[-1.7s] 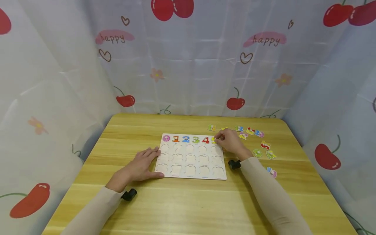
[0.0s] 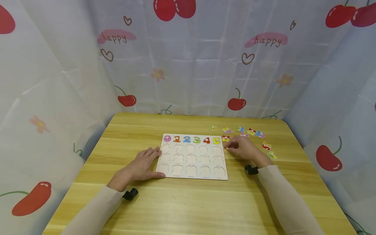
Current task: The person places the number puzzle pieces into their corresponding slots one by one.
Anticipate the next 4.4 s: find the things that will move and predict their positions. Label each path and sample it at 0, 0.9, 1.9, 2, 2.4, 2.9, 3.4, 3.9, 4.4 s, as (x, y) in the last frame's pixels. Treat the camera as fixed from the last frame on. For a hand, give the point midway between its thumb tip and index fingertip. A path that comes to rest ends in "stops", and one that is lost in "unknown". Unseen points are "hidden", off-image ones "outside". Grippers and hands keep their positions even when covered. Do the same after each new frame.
orange-yellow number 6 piece: (227, 148) (227, 144) (179, 148) (174, 148) (166, 149) stops
right hand: (227, 149) (228, 145) (179, 148) (174, 148) (166, 148) (167, 148) (181, 147) (215, 144) (243, 148)

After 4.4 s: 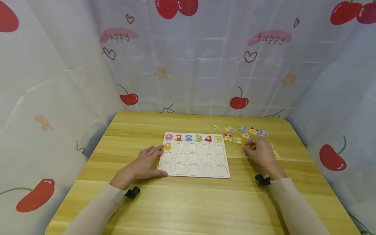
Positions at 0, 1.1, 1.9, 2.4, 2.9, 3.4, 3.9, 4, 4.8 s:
pink number 7 piece: (246, 153) (246, 151) (217, 142) (193, 144) (181, 146) stops
right hand: (245, 147) (246, 148) (217, 141) (194, 144) (183, 146) (181, 146) (182, 147) (183, 147) (214, 153)

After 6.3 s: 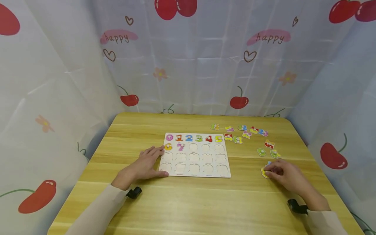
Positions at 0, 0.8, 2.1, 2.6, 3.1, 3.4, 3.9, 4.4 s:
yellow number 8 piece: (266, 173) (245, 160) (193, 147) stops
right hand: (266, 174) (245, 160) (194, 148) (193, 147) (194, 148) (201, 147) (229, 144) (255, 147)

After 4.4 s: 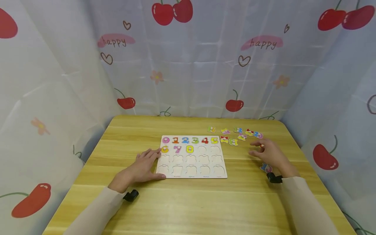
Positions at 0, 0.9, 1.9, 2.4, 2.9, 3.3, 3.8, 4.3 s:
green number 9 piece: (257, 154) (257, 154) (224, 144) (201, 149) stops
right hand: (250, 149) (256, 154) (222, 145) (203, 150) (202, 150) (203, 150) (209, 151) (230, 150)

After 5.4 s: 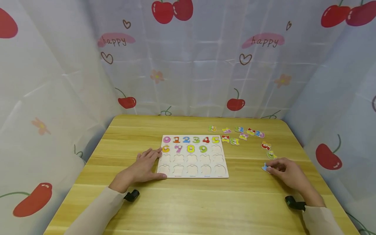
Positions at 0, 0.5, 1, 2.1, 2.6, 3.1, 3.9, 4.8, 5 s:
blue and pink number 10 piece: (267, 168) (266, 167) (253, 160) (217, 149) stops
yellow and red number 11 piece: (226, 139) (226, 139) (226, 139) hidden hidden hidden (225, 139) (208, 140) (193, 148)
right hand: (268, 168) (267, 168) (253, 161) (218, 150) (217, 149) (220, 145) (226, 139) (208, 140) (194, 147)

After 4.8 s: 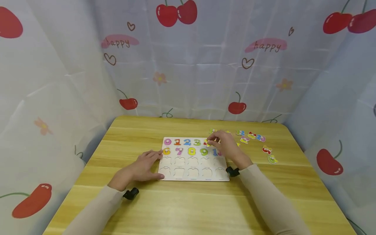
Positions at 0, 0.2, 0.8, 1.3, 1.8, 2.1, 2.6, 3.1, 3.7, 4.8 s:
yellow and red number 11 piece: (210, 143) (194, 150) (168, 161) stops
green and blue number 12 piece: (241, 133) (241, 133) (241, 133) (241, 133) (241, 133) (241, 133) (241, 133) (241, 133) (240, 134) (215, 137)
right hand: (209, 143) (195, 150) (168, 162) (166, 162) (174, 161) (185, 155) (213, 145) (237, 132) (238, 135) (213, 138)

